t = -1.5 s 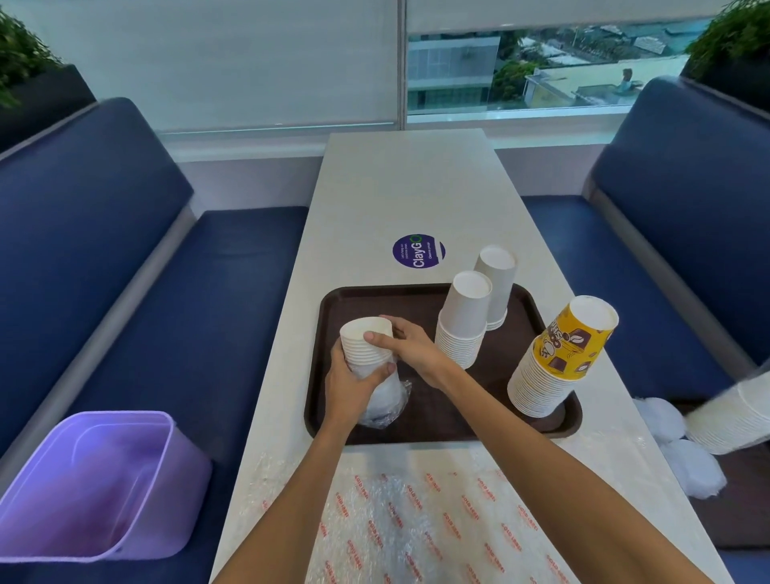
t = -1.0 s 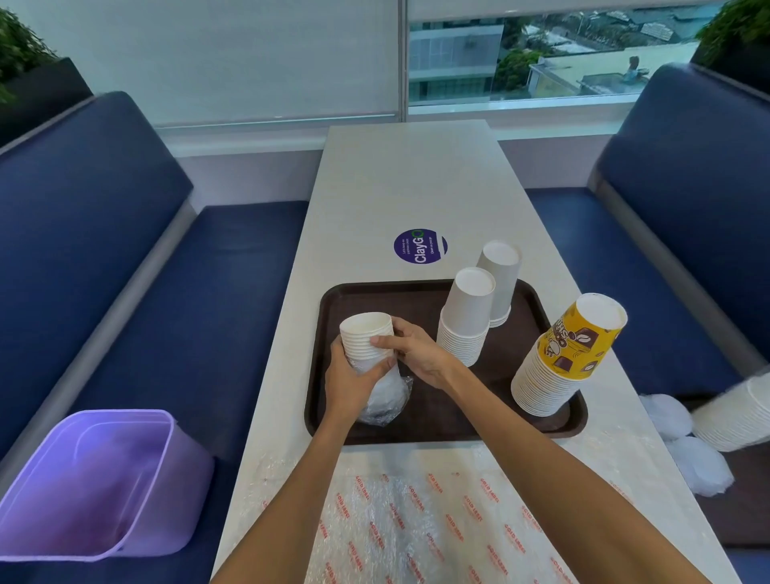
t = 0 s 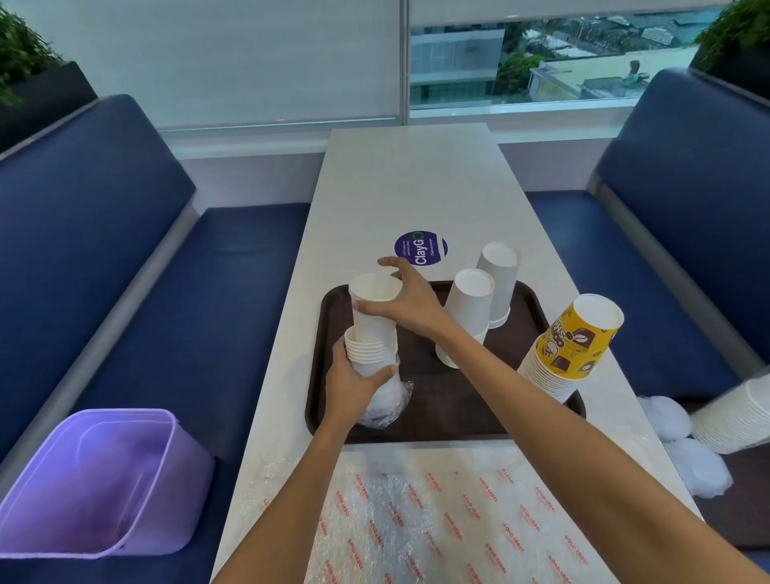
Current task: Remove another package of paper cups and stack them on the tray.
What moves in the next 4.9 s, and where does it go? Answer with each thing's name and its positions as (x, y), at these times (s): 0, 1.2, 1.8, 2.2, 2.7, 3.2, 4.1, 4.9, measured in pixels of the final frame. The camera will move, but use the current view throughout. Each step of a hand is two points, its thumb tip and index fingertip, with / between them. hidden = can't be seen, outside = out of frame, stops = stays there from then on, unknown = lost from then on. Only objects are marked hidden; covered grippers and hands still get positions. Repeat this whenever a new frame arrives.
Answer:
small bunch of white paper cups: (374, 303) (476, 260) (472, 295) (472, 295) (472, 295) (472, 295) (472, 295) hidden
small bunch of white paper cups: (371, 344) (371, 346) (371, 344) (367, 343) (368, 342) (367, 328) (384, 326) (473, 285)
small bunch of white paper cups: hidden hidden hidden hidden hidden (368, 365) (372, 357) (375, 350)
right hand: (355, 299)/(379, 259) (446, 281)/(493, 259) (394, 301)/(411, 268) (371, 355)/(375, 329) (371, 351)/(375, 331) (357, 334)/(384, 307) (392, 344)/(396, 292) (451, 284)/(507, 259)

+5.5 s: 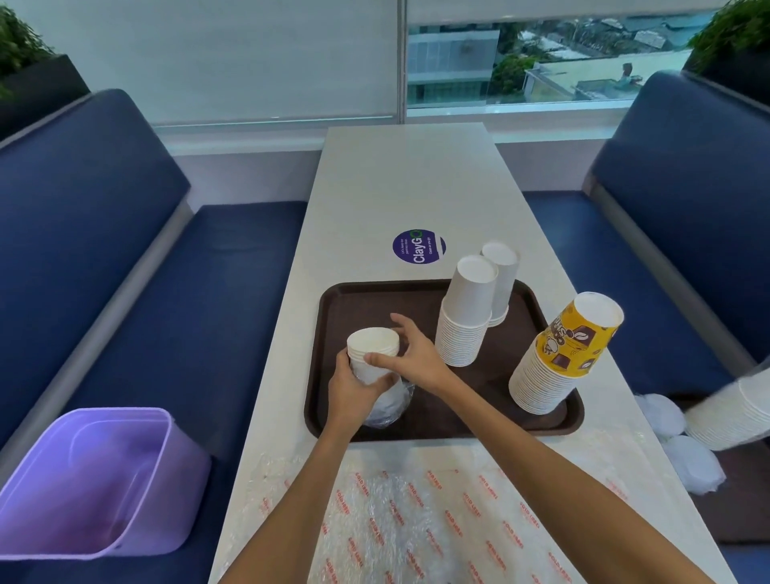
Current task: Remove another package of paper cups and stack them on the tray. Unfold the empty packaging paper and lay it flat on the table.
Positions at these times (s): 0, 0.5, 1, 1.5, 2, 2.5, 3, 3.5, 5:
small bunch of white paper cups: (373, 348) (374, 346) (372, 319) (378, 328) (397, 256) (476, 271) (470, 290) stops
small bunch of white paper cups: hidden hidden (375, 366) (374, 368) (376, 361) (377, 361) (376, 366) (370, 354) (485, 239)
clear plastic cup sleeve: (387, 403) (390, 402) (389, 403) (388, 403) (388, 404) (389, 404) (389, 405) (387, 403) (378, 378)
left hand: (394, 364)/(352, 345) (394, 376)/(366, 351) (398, 369)/(357, 342) (396, 372)/(354, 344) (396, 376)/(354, 348) (396, 375)/(351, 346) (398, 373)/(353, 348) (403, 366)/(357, 348) (379, 342)/(349, 311)
right hand: (364, 358)/(387, 315) (364, 357)/(378, 327) (358, 323)/(384, 289) (387, 347)/(393, 292) (397, 285)/(417, 235) (450, 282)/(502, 251) (361, 332)/(376, 283) (351, 353)/(364, 314) (447, 260)/(495, 227)

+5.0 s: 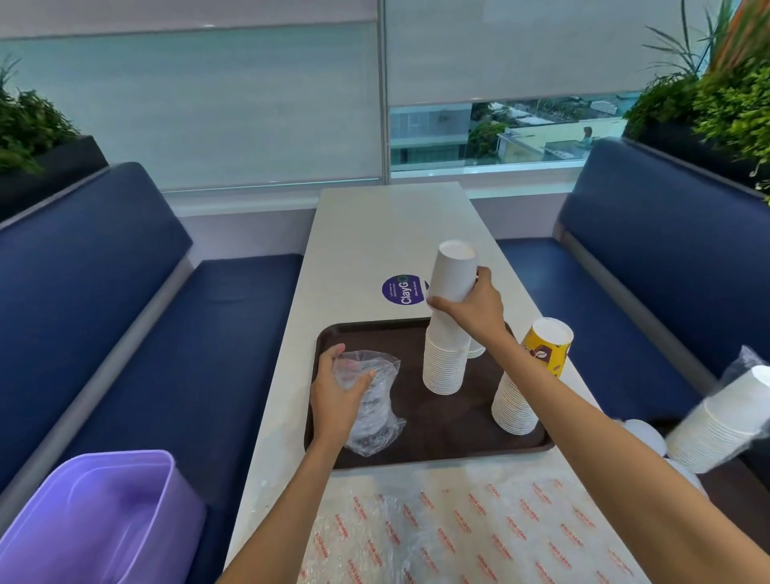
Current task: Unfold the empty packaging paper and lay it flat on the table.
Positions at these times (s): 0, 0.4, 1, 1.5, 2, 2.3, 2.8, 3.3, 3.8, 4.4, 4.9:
small bunch of white paper cups: (452, 276) (451, 309) (459, 329) stops
clear plastic cup sleeve: (372, 402) (376, 403) (378, 390) (393, 416) (406, 429) (419, 445) (410, 411) (395, 409) (435, 382) (423, 485) (417, 516)
left hand: (372, 369)/(345, 343) (376, 370)/(349, 345) (365, 338)/(346, 326) (366, 357)/(363, 359) (344, 363)/(345, 350) (406, 371)/(401, 381) (338, 313)/(344, 330) (306, 329)/(296, 370) (446, 465)/(411, 406) (398, 482)/(392, 485) (409, 477)/(397, 472)
right hand: (427, 296)/(465, 268) (427, 311)/(474, 280) (392, 344)/(385, 343) (414, 340)/(407, 348) (437, 377)/(429, 379) (439, 381)/(429, 381) (461, 369)/(459, 387) (457, 375)/(458, 388) (501, 343)/(478, 363) (459, 416)/(483, 458) (446, 413)/(453, 448)

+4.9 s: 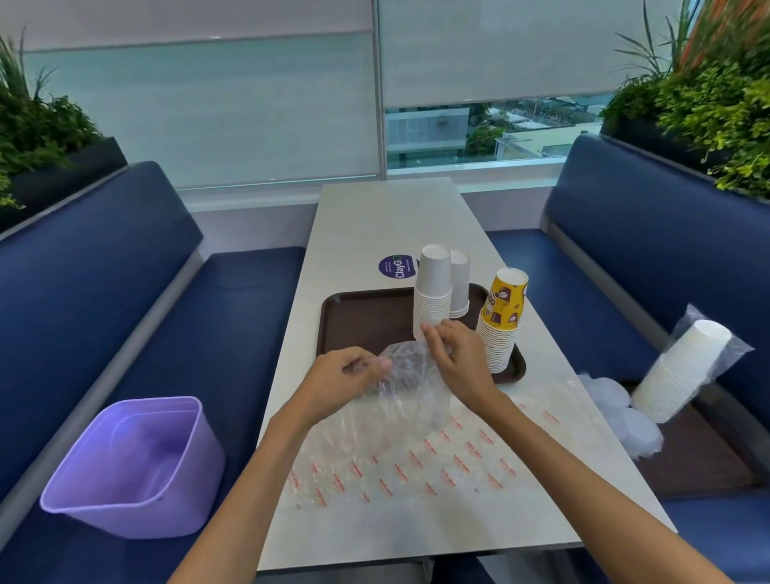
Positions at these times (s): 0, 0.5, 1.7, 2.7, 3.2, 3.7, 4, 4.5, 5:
clear plastic cup sleeve: (401, 393) (423, 396) (418, 389) (419, 390) (415, 390) (406, 403) (399, 398) (404, 395) (403, 365)
left hand: (393, 356)/(386, 366) (414, 370)/(399, 378) (396, 329)/(385, 320) (360, 309)/(367, 318) (340, 348)/(341, 365) (333, 347)/(337, 358) (304, 358)/(315, 362) (302, 352)/(310, 359) (308, 360)/(303, 346)
right hand: (422, 321)/(429, 352) (421, 349)/(421, 335) (401, 322)/(417, 345) (383, 314)/(391, 329) (377, 316)/(385, 325) (356, 336)/(361, 341) (393, 348)/(403, 362) (406, 352)/(419, 365) (402, 343)/(416, 306)

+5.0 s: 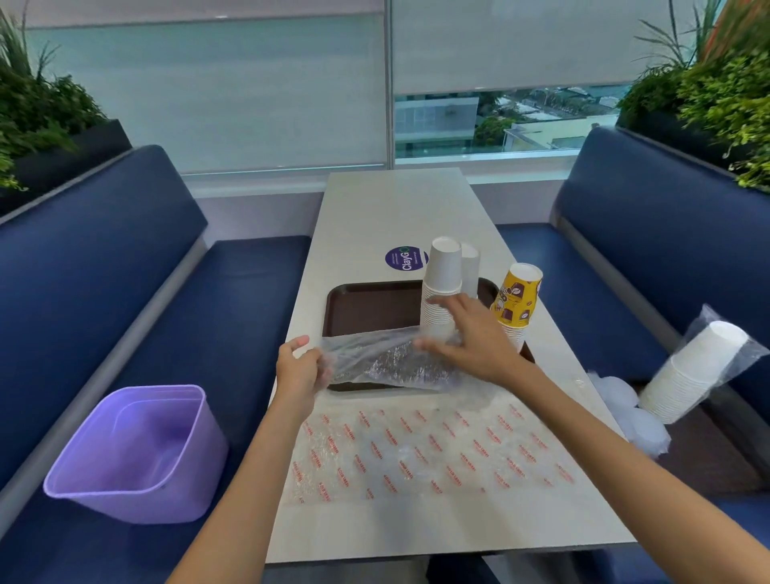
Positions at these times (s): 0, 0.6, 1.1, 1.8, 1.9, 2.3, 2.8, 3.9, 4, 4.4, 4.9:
clear plastic cup sleeve: (411, 361) (413, 303) (440, 343) (442, 432) (446, 446) (416, 463) (417, 466) (447, 455) (448, 455) (449, 459) (426, 469)
left hand: (314, 353)/(309, 339) (290, 314)/(316, 316) (336, 283)/(338, 286) (299, 365)/(307, 375) (295, 385)/(304, 395) (286, 422)/(286, 434) (285, 423)/(279, 433) (293, 422)/(287, 417) (297, 422)/(289, 413) (316, 446)/(316, 428) (326, 439)/(311, 423)
right hand: (412, 339)/(426, 301) (444, 294)/(446, 295) (446, 315)/(438, 316) (429, 378)/(426, 385) (429, 388)/(426, 397) (418, 418)/(409, 412) (382, 450)/(407, 454) (342, 439)/(343, 444) (344, 438)/(344, 442) (329, 440)/(333, 445) (381, 435)/(385, 422)

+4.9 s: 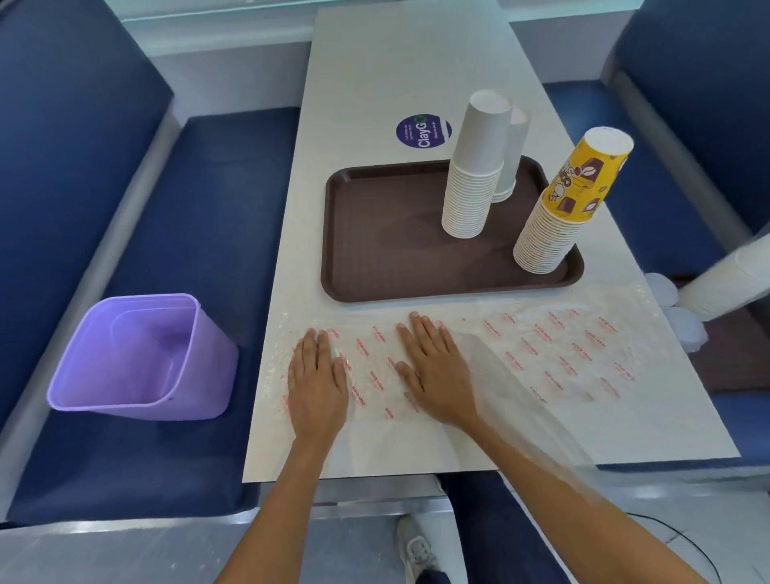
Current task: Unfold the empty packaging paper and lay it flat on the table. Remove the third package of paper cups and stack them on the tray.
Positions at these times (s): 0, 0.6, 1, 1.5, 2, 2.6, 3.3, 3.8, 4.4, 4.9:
clear plastic cup sleeve: (450, 384) (457, 381) (447, 369) (451, 361) (459, 364) (447, 362) (445, 361) (446, 362) (433, 353) (433, 353)
left hand: (337, 356)/(319, 336) (404, 355)/(402, 327) (415, 348)/(403, 343) (426, 350)/(403, 325) (453, 352)/(431, 336) (460, 350)/(434, 331) (465, 353)/(455, 326) (483, 344)/(457, 334) (530, 324)/(518, 296) (741, 286)/(724, 270)
right hand: (399, 351)/(403, 333) (424, 358)/(414, 317) (462, 345)/(463, 320) (596, 329)/(653, 296) (650, 299)/(647, 313) (658, 313)/(650, 312) (486, 352)/(474, 328) (574, 345)/(581, 304) (583, 310)/(583, 297) outside/(753, 283)

